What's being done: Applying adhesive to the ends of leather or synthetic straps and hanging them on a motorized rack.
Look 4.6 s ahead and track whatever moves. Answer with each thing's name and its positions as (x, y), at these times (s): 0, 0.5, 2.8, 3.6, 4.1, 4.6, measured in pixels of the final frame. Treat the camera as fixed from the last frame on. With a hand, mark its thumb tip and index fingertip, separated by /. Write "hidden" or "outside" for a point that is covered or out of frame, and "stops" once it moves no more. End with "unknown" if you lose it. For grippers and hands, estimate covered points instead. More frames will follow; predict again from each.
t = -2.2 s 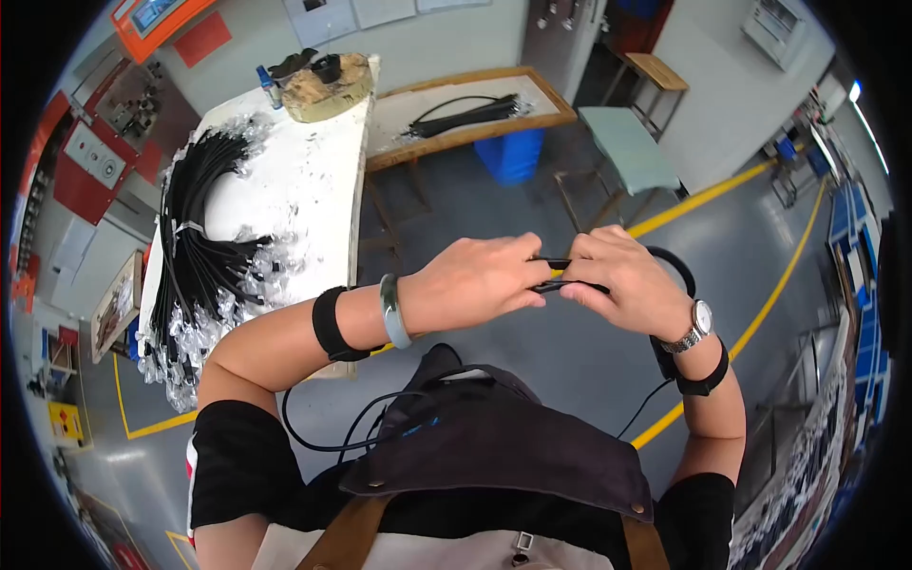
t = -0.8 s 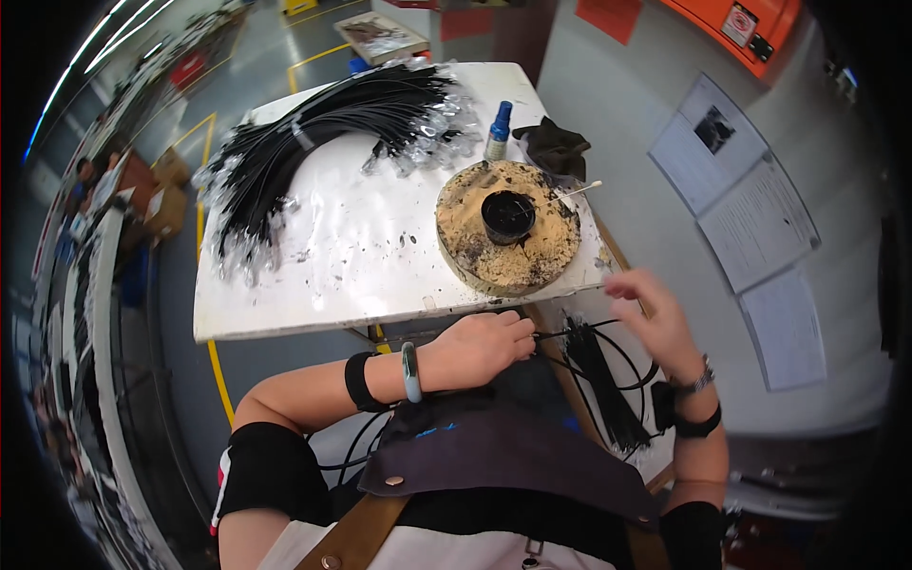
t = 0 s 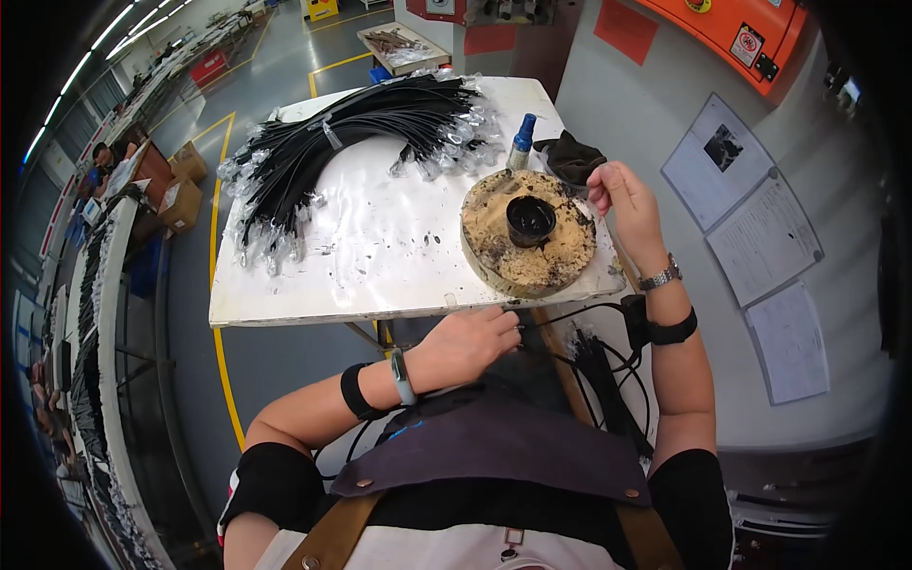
black strap with wrapped metal clasps: (613, 306) (658, 309) (658, 284) (657, 301) (689, 264) (690, 264)
thin cotton swab applicator: (573, 198) (619, 234) (626, 279) (613, 208) (650, 293) (641, 295)
left hand: (511, 352)/(507, 342) (520, 327)/(516, 319) (535, 331)/(528, 321) (533, 327)/(524, 317) (565, 306)/(554, 301) (566, 307)/(555, 302)
right hand: (604, 170)/(589, 187) (691, 204)/(671, 216) (700, 246)/(677, 256) (684, 190)/(665, 198) (723, 277)/(701, 286) (713, 281)/(691, 288)

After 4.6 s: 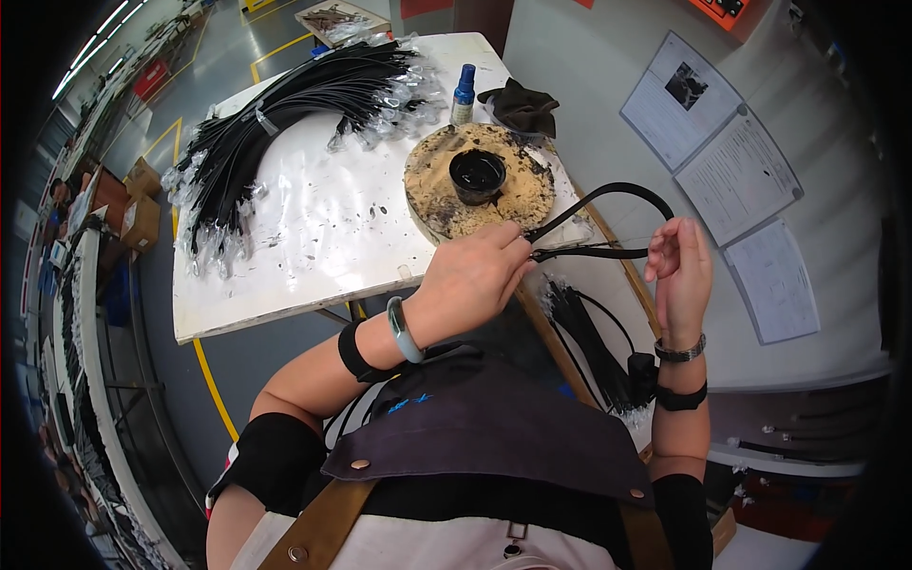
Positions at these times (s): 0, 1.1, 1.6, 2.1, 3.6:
black strap with wrapped metal clasps: (661, 205) (660, 213) (658, 214) (659, 216) (638, 242)
thin cotton swab applicator: (610, 244) hidden hidden (620, 251) (573, 161)
left hand: (527, 265)/(515, 260) (523, 265)/(510, 262) (521, 268)/(506, 264) (520, 270)/(505, 265) (485, 274)/(469, 298)

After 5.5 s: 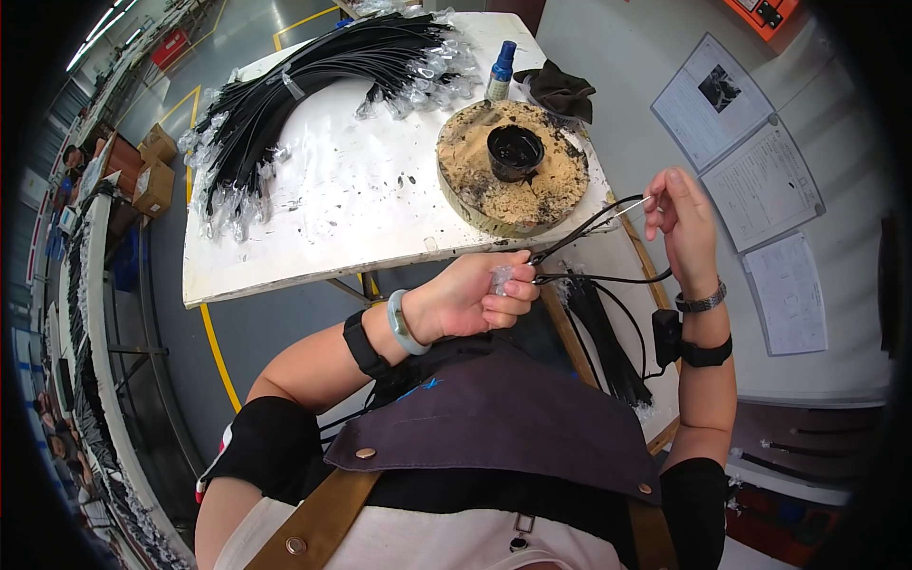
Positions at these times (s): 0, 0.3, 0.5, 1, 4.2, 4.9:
black strap with wrapped metal clasps: (636, 199) (635, 200) (634, 198) (634, 193) hidden (660, 202)
thin cotton swab applicator: (610, 219) (609, 220) (608, 219) (570, 138) (627, 238) (605, 139)
right hand: (676, 173)/(653, 190) (676, 173)/(654, 192) (677, 173)/(654, 191) (640, 113)/(615, 123) (705, 217)/(678, 226) (698, 113)/(669, 122)

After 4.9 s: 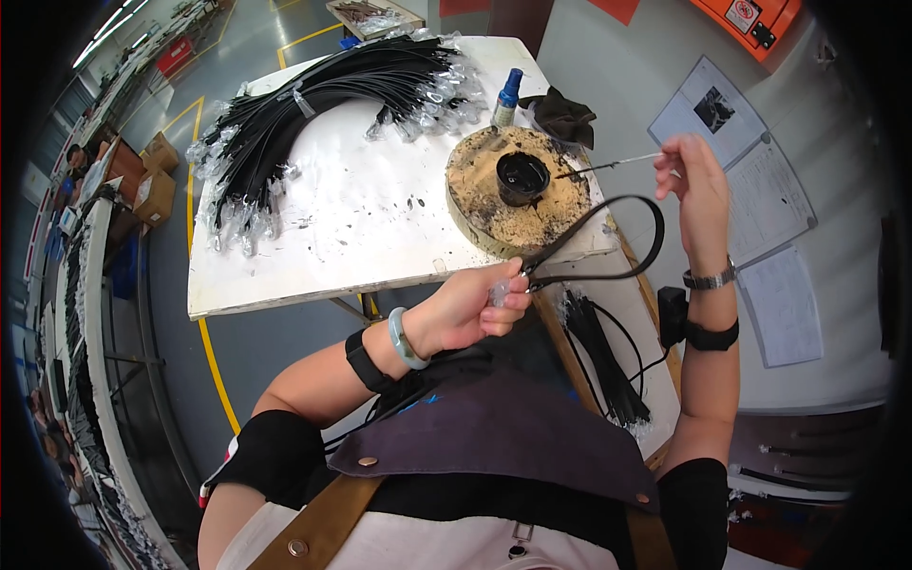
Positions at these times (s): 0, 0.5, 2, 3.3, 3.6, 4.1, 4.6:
black strap with wrapped metal clasps: (660, 224) (663, 260) (686, 293) (651, 309) (771, 456) (790, 447) (796, 441)
thin cotton swab applicator: (610, 165) (587, 157) stops
left hand: (516, 258)/(509, 286) (538, 317)/(517, 326) (519, 316)/(510, 307) (543, 336)/(535, 320) (585, 395)/(594, 390) (803, 434)/(802, 431) (823, 427)/(818, 432)
right hand: (695, 139)/(669, 148) (657, 154)/(652, 140) (584, 329)/(592, 319) (731, 340)/(728, 331) (838, 430)/(836, 416) (808, 438)/(804, 431) (809, 443)/(809, 434)

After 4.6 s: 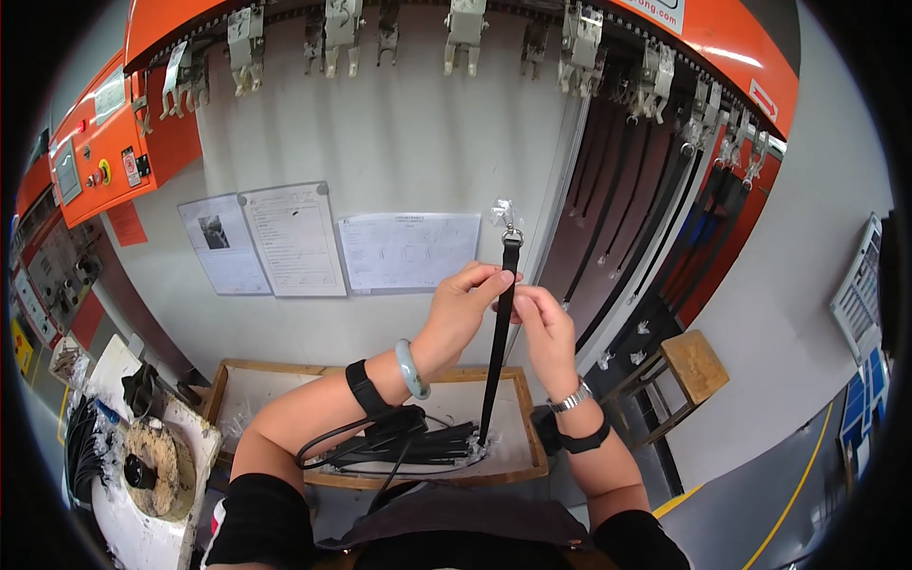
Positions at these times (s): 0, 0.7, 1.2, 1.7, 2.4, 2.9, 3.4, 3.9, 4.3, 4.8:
black strap with wrapped metal clasps: (502, 325) (559, 256) (585, 247) (584, 241) (588, 251) hidden hidden hidden hidden hidden
left hand: (505, 273)/(515, 278) (593, 196)/(591, 202) (615, 174)/(613, 182) (620, 163)/(617, 172) (605, 198)/(597, 191) (222, 425)/(216, 419) unknown
right hand: (524, 296)/(514, 292) (662, 65)/(650, 75) (651, 52)/(641, 65) (654, 77)/(644, 76) (726, 174)/(737, 134) (367, 392)/(376, 402) (192, 508)/(199, 510) (196, 533)/(198, 534) (163, 562)/(160, 560) unknown

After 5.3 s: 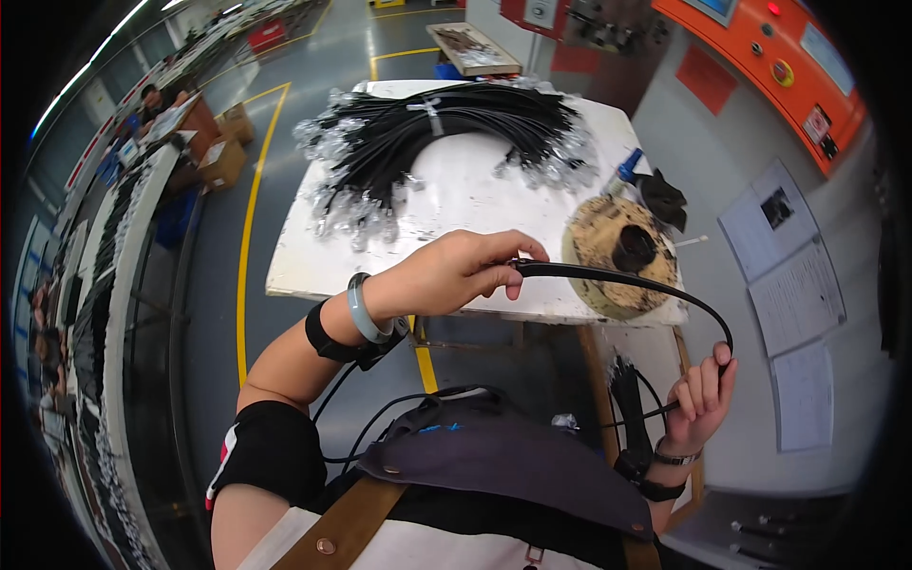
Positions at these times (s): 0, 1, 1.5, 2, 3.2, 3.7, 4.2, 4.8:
thin cotton swab applicator: (684, 244) (684, 244) (684, 244) (671, 235) (701, 286) (698, 303) (695, 320) (699, 320)
black strap with wrapped metal clasps: (708, 309) (794, 327) (698, 372) (686, 354) (729, 313) (729, 314) stops
left hand: (514, 281)/(535, 266) (669, 381)/(662, 368) (598, 380)/(590, 371) (581, 382)/(573, 373) (614, 353)/(611, 341) (627, 357)/(622, 348) stops
right hand: (736, 357)/(724, 362) (789, 350)/(790, 329) (725, 308)/(725, 291) (694, 219)/(679, 233) (759, 269)/(745, 278) unknown

